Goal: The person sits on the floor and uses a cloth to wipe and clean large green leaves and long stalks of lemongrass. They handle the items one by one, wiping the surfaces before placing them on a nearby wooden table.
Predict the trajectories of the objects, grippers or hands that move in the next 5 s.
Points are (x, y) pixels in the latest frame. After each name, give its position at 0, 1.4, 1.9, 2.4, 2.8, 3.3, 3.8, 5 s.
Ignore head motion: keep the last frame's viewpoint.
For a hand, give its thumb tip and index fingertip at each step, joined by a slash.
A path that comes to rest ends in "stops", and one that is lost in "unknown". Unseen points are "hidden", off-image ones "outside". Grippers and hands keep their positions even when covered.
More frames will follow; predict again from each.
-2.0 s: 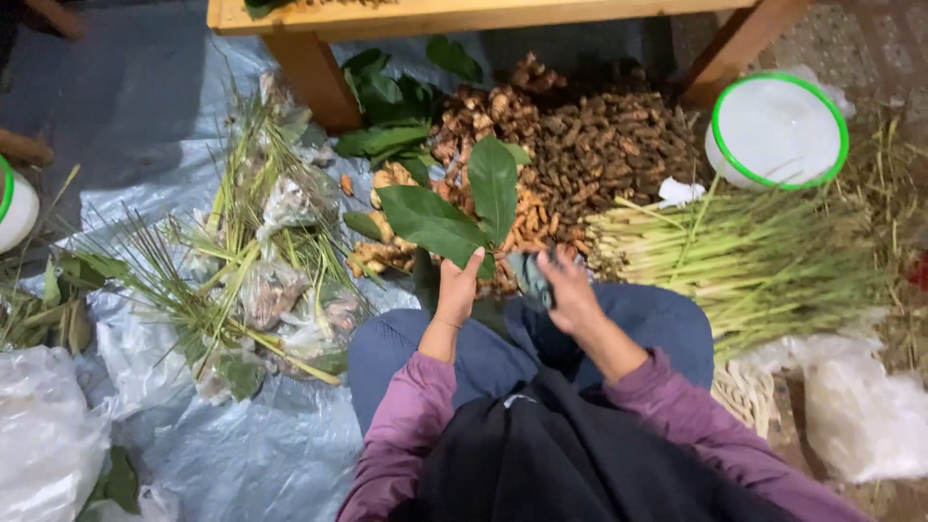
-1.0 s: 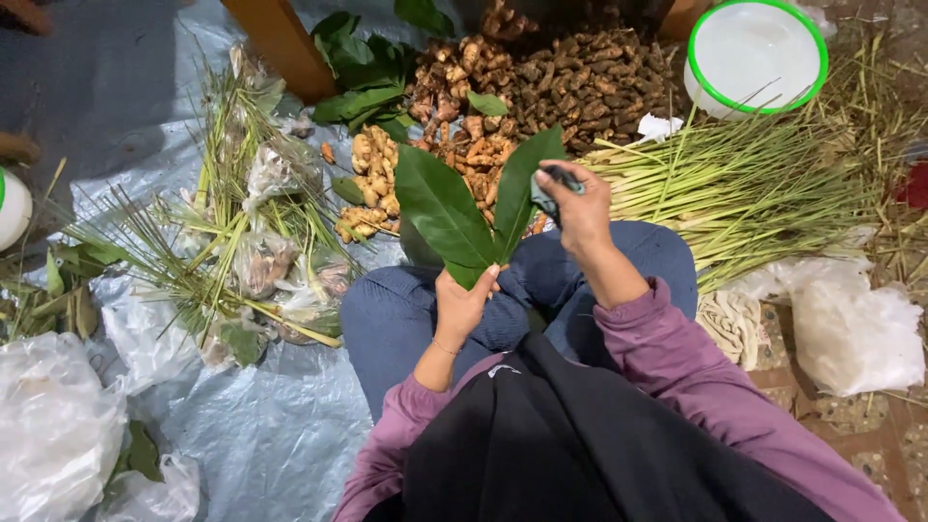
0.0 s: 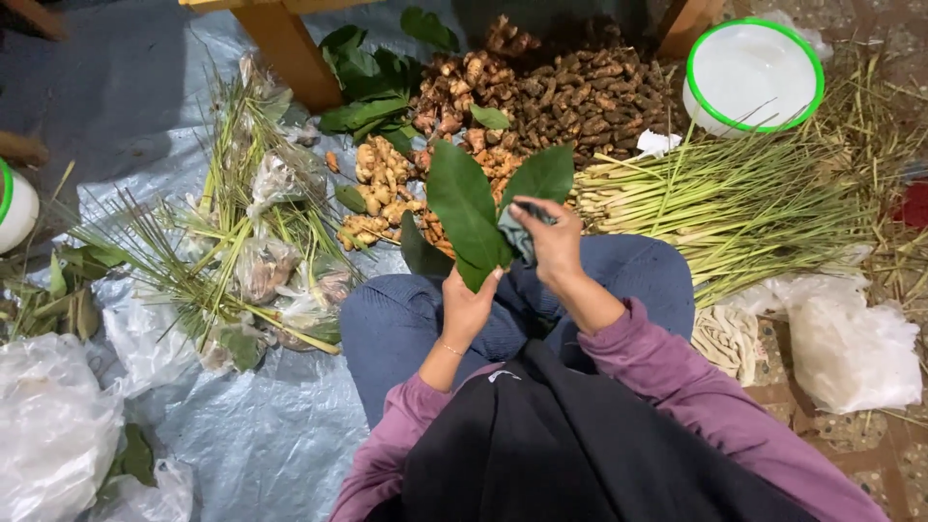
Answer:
sprig of large green leaves: (483, 206) (510, 220) (515, 220) (521, 198) (519, 269) (462, 203) (489, 199) (479, 204)
small grey-blue cloth: (521, 228) (517, 214) (568, 173) (483, 281) (505, 227) (606, 181) (503, 274) (472, 260)
left hand: (498, 271)/(491, 254) (516, 288)/(511, 283) (493, 274)/(490, 273) (499, 287)/(498, 280) (509, 286)/(508, 291) (472, 253)/(474, 247) (481, 258)/(477, 258) (480, 276)/(472, 269)
right hand: (502, 209)/(515, 198) (505, 212)/(514, 199) (559, 156)/(572, 151) (477, 271)/(476, 265) (496, 219)/(502, 212) (611, 155)/(611, 157) (494, 247)/(496, 229) (475, 253)/(475, 245)

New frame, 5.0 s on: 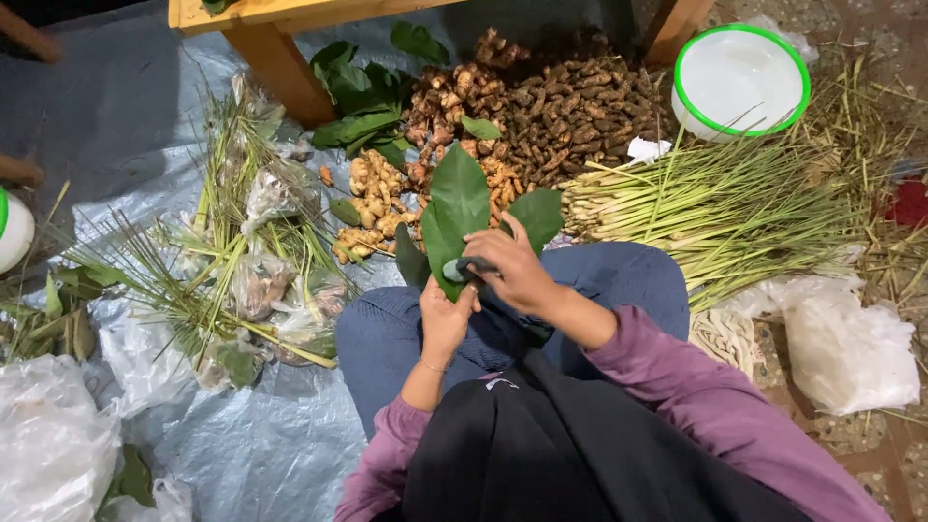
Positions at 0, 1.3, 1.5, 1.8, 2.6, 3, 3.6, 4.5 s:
sprig of large green leaves: (471, 215) (432, 214) (422, 195) (399, 214) outside outside outside hidden
small grey-blue cloth: (465, 270) (516, 222) (489, 242) (461, 234) (361, 31) (439, 96) (493, 219) (500, 249)
left hand: (475, 285)/(467, 278) (464, 274)/(451, 252) (464, 262)/(452, 246) (466, 276)/(466, 265) outside outside (492, 229)/(484, 221) (492, 242)/(485, 241)
right hand: (469, 262)/(469, 255) (523, 215)/(510, 195) (489, 222)/(487, 207) (452, 238)/(449, 208) (346, 27)/outside (428, 95)/(428, 69) (505, 191)/(498, 200) (492, 267)/(498, 232)

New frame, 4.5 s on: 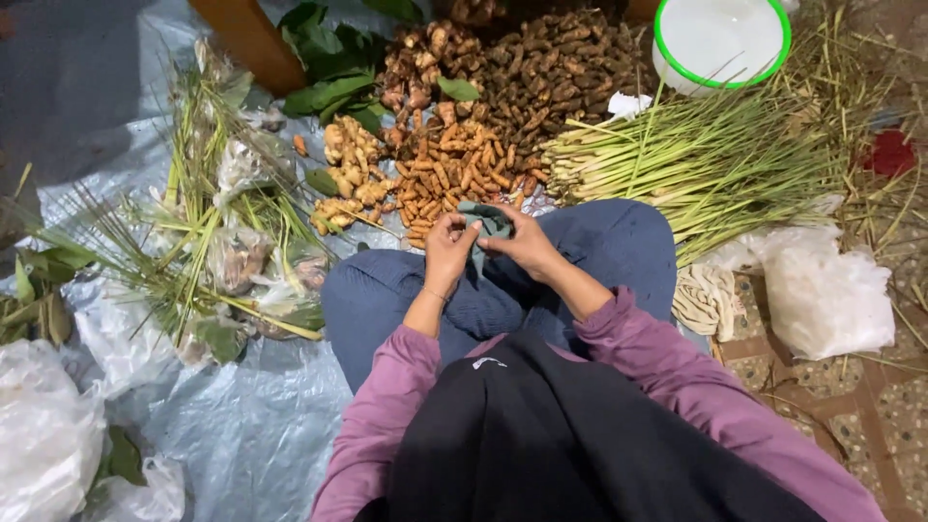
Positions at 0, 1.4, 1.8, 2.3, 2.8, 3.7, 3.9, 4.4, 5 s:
small grey-blue cloth: (484, 228) (490, 216) (509, 247) (466, 242) (474, 174) (483, 172) (469, 223) (484, 181) (470, 245)
lemongrass stalk: hidden hidden (508, 205) (485, 145) (485, 147) (495, 143) (485, 151) (499, 151) (468, 158)
left hand: (476, 221)/(468, 220) (474, 215)/(487, 222) (470, 252)/(479, 252) (467, 273)/(466, 252) (469, 266)/(481, 269) (479, 272)/(478, 257) (481, 274)/(471, 259) (486, 281)/(482, 268) (480, 279)/(471, 266)
right hand: (476, 246)/(482, 210) (495, 221)/(490, 203) (511, 247)/(503, 230) (461, 253)/(457, 248) (478, 165)/(480, 157) (490, 152)/(488, 140) (465, 203)/(462, 190) (488, 161)/(485, 154) (465, 239)/(464, 226)

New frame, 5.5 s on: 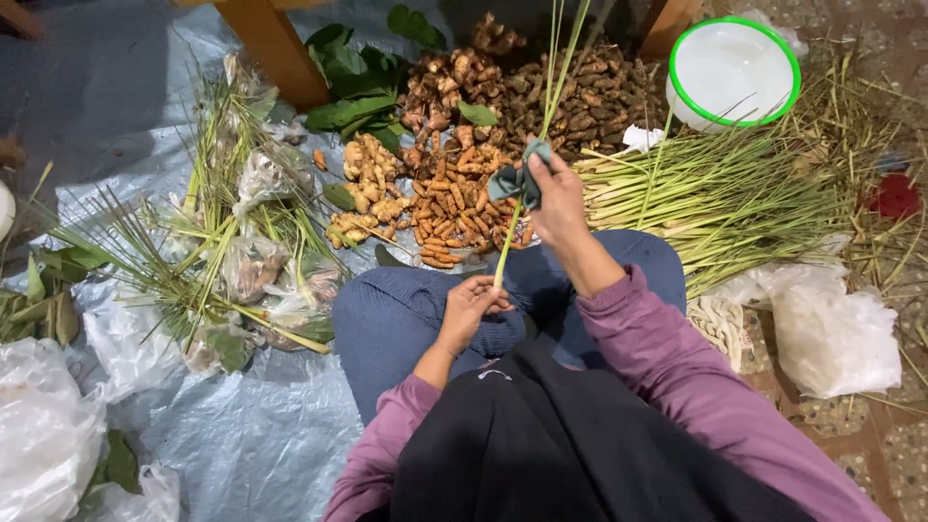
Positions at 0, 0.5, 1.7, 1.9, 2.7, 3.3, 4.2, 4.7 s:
small grey-blue cloth: (521, 174) (491, 253) (506, 203) (485, 245) (492, 247) (508, 215) (592, 103) (578, 146)
lemongrass stalk: (534, 162) (512, 167) (521, 162) (500, 156) (489, 214) (504, 227) (514, 231) (489, 231)
right hand: (529, 156)/(527, 145) (489, 249)/(491, 233) (503, 196)/(510, 175) (481, 247)/(488, 221) (484, 245)/(491, 223) (510, 199)/(524, 186) (599, 91)/(619, 71) (590, 121)/(592, 120)

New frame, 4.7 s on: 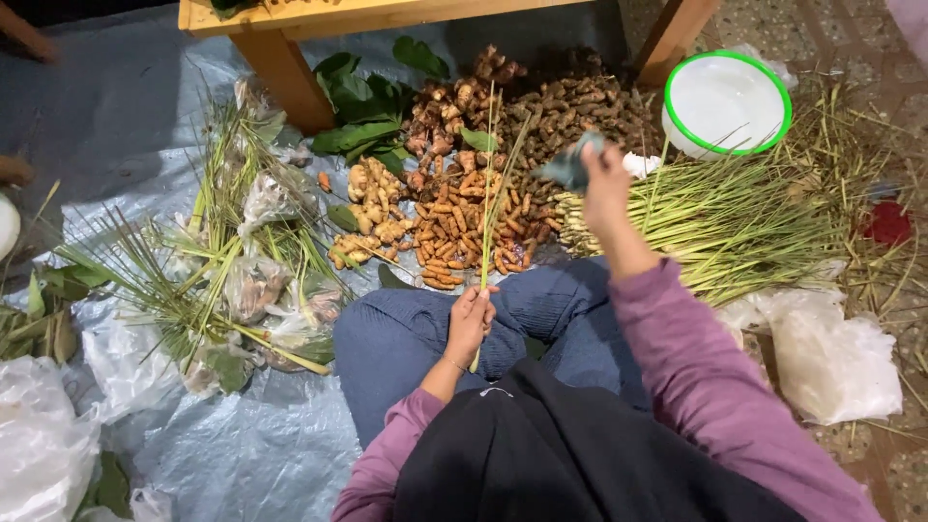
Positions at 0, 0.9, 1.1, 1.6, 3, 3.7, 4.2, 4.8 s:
small grey-blue cloth: (571, 164) (516, 207) (532, 184) (585, 137) (491, 241) (514, 186) (552, 134) (655, 65)
lemongrass stalk: (486, 246) (501, 246) stops
right hand: (582, 140)/(585, 138) (516, 192)/(534, 172) (537, 166)/(554, 147) (608, 120)/(604, 114) (496, 228)/(536, 184) (524, 163)/(555, 137) (567, 112)/(598, 91) (684, 50)/(706, 30)

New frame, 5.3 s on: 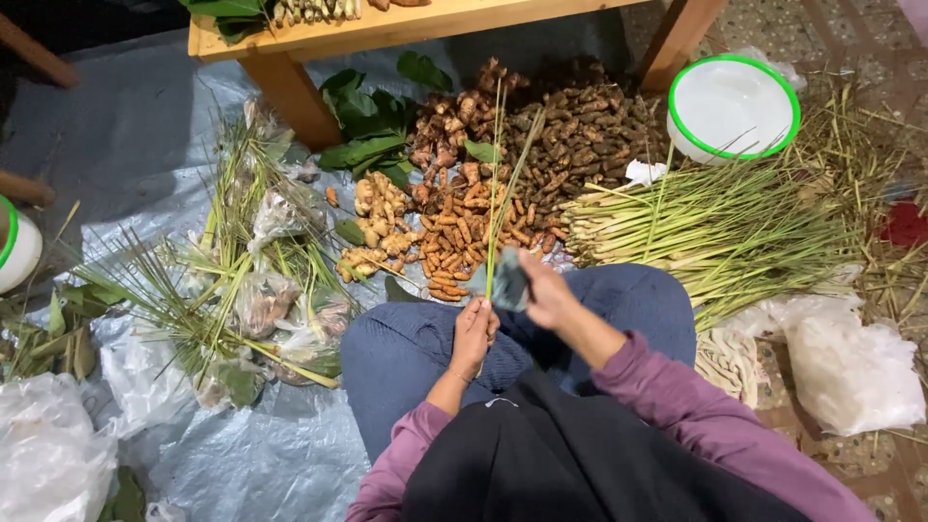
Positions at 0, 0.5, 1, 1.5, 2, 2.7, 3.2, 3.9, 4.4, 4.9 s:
small grey-blue cloth: (502, 280) (505, 265) (522, 209) (573, 146) (641, 106) (492, 292) (507, 253) (575, 174) (637, 119) (587, 189)
lemongrass stalk: (492, 254) (507, 256) (509, 253) (519, 252) (513, 253) (494, 251) (506, 254) (523, 256) (529, 259) (493, 254)
left hand: (483, 301)/(498, 304) (494, 306)/(507, 318) (494, 304)/(508, 315) (497, 307)/(510, 316) (498, 307)/(509, 316) (483, 301)/(491, 312) (491, 304)/(507, 312) (499, 309)/(513, 319) (502, 315)/(512, 324) (483, 305)/(500, 312)
right hand: (522, 243)/(507, 238) (496, 249)/(500, 230) (529, 179)/(535, 161) (586, 109)/(593, 91) (663, 90)/(671, 73) (480, 274)/(481, 255) (504, 228)/(511, 217) (591, 134)/(597, 116) (670, 77)/(686, 59) (619, 149)/(615, 137)

